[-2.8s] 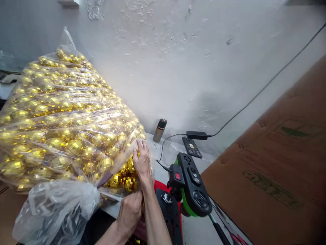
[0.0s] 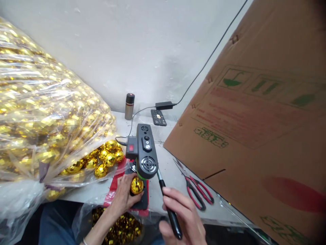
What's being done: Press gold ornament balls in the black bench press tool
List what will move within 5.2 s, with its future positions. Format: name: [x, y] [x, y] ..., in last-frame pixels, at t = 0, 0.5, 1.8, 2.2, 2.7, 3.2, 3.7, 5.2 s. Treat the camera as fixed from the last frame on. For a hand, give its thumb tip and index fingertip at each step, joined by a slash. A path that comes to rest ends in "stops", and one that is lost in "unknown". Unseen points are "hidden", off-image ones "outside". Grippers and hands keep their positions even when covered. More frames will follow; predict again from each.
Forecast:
gold faceted ornament ball: [110, 160] [110, 160] [110, 160] [110, 160] [110, 165] [122, 187] [133, 190] [135, 185]
left hand: [138, 190]/[138, 177] [139, 192]/[139, 180] [140, 192]/[139, 180] [137, 203]/[135, 182] [114, 169]/[123, 160] [126, 178]/[123, 172] [137, 191]/[134, 176] [139, 190]/[137, 179]
right hand: [160, 222]/[162, 199] [162, 204]/[149, 214] [155, 207]/[145, 213] [165, 192]/[156, 206] [163, 195]/[154, 210] [166, 185]/[156, 202] [165, 190]/[157, 206] [158, 208]/[148, 211]

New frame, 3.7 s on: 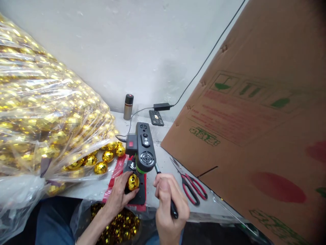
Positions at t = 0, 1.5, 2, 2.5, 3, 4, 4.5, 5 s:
black bench press tool with lever: [144, 154] [146, 159] [146, 157] [146, 156] [146, 153] [144, 154] [144, 156] [145, 162]
gold faceted ornament ball: [133, 182] [134, 180] [134, 182] [132, 184] [120, 227] hidden hidden hidden
gold faceted ornament ball: [101, 168] [101, 168] [101, 168] [101, 168] [111, 172] [131, 179] [135, 182] [135, 184]
left hand: [135, 188]/[133, 174] [137, 187]/[135, 177] [137, 187]/[136, 175] [137, 185]/[137, 173] [112, 168]/[114, 159] [133, 185]/[131, 171] [137, 188]/[137, 175] [135, 190]/[137, 177]
right hand: [162, 181]/[154, 195] [155, 200]/[146, 204] [156, 198]/[147, 205] [157, 197]/[146, 204] [159, 188]/[151, 204] [160, 184]/[152, 197] [160, 190]/[152, 205] [160, 195]/[147, 206]

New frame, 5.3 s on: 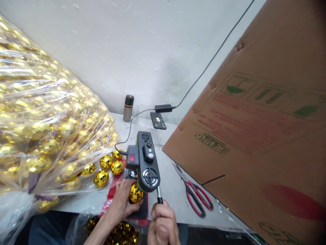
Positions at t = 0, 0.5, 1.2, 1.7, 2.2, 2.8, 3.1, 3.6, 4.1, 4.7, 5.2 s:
gold faceted ornament ball: [136, 193] [136, 191] [133, 213] hidden hidden hidden hidden hidden hidden hidden hidden
gold faceted ornament ball: [101, 178] [101, 178] [101, 178] [115, 177] [126, 189] [134, 192] [136, 193] [136, 193] [136, 193] [137, 192] [137, 190]
left hand: [136, 199]/[137, 187] [137, 199]/[138, 185] [128, 215]/[121, 187] [116, 180]/[115, 168] [129, 193]/[125, 178] [136, 198]/[136, 184] [137, 198]/[137, 186] [137, 198]/[137, 185] [137, 198]/[137, 185] [137, 197]/[137, 185] [139, 196]/[137, 185]
right hand: [165, 220]/[151, 229] [162, 222]/[148, 229] [169, 208]/[157, 226] [165, 213]/[157, 233] [167, 211]/[158, 231] [169, 212]/[156, 233] [168, 215]/[156, 235] [166, 220]/[151, 233] [166, 221]/[150, 232] [164, 221]/[151, 229] [155, 220]/[144, 221]

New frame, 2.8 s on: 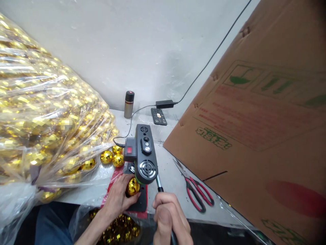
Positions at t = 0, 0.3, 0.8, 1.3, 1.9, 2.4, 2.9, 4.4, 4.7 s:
gold faceted ornament ball: [133, 186] [135, 187] [136, 188] [136, 187] [136, 187] [136, 185] [134, 200] hidden hidden
gold faceted ornament ball: [118, 160] [118, 160] [118, 160] [118, 160] [118, 160] [118, 160] [118, 160] [133, 188] [135, 187]
left hand: [136, 192]/[136, 178] [137, 193]/[137, 181] [137, 193]/[137, 180] [137, 192]/[137, 180] [137, 191]/[137, 180] [139, 191]/[137, 180] [133, 208]/[131, 184] [134, 193]/[134, 179] [137, 192]/[137, 177]
right hand: [164, 203]/[151, 223] [163, 207]/[151, 225] [162, 212]/[147, 224] [162, 213]/[147, 223] [161, 213]/[148, 221] [152, 212]/[142, 214] [162, 199]/[154, 213] [161, 205]/[152, 221] [162, 205]/[152, 223]

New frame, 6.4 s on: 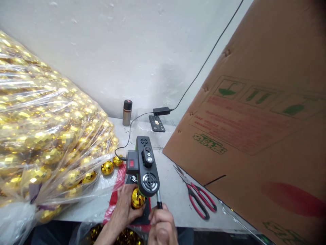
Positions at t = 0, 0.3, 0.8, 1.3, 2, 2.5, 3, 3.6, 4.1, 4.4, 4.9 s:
gold faceted ornament ball: [138, 198] [138, 199] [124, 237] hidden hidden hidden hidden hidden hidden hidden hidden
gold faceted ornament ball: [107, 168] [107, 168] [107, 168] [112, 170] [133, 196] [138, 196] [138, 199] [138, 198] [138, 197] [138, 197] [135, 220]
left hand: [139, 204]/[138, 191] [139, 203]/[138, 190] [116, 205]/[115, 187] [115, 172]/[115, 162] [134, 202]/[134, 185] [139, 200]/[138, 191] [139, 204]/[138, 193] [139, 202]/[138, 190] [140, 201]/[138, 190] [141, 201]/[138, 190] [135, 229]/[132, 197]

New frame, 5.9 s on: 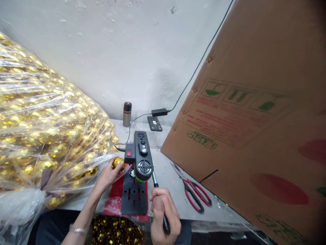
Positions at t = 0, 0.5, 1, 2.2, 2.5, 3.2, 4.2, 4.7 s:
gold faceted ornament ball: [118, 164] [129, 189] [135, 189] [136, 192] [136, 192] [137, 192] [134, 201] [129, 203]
left hand: [124, 163]/[122, 163] [131, 193]/[130, 181] [137, 192]/[135, 180] [138, 194]/[137, 184] [138, 195]/[137, 184] [139, 195]/[137, 185] [137, 216]/[131, 188] [110, 157]/[111, 153]
right hand: [158, 198]/[151, 214] [159, 196]/[152, 210] [159, 198]/[152, 213] [158, 209]/[147, 217] [158, 206]/[147, 216] [159, 207]/[148, 215] [159, 189]/[152, 207] unknown

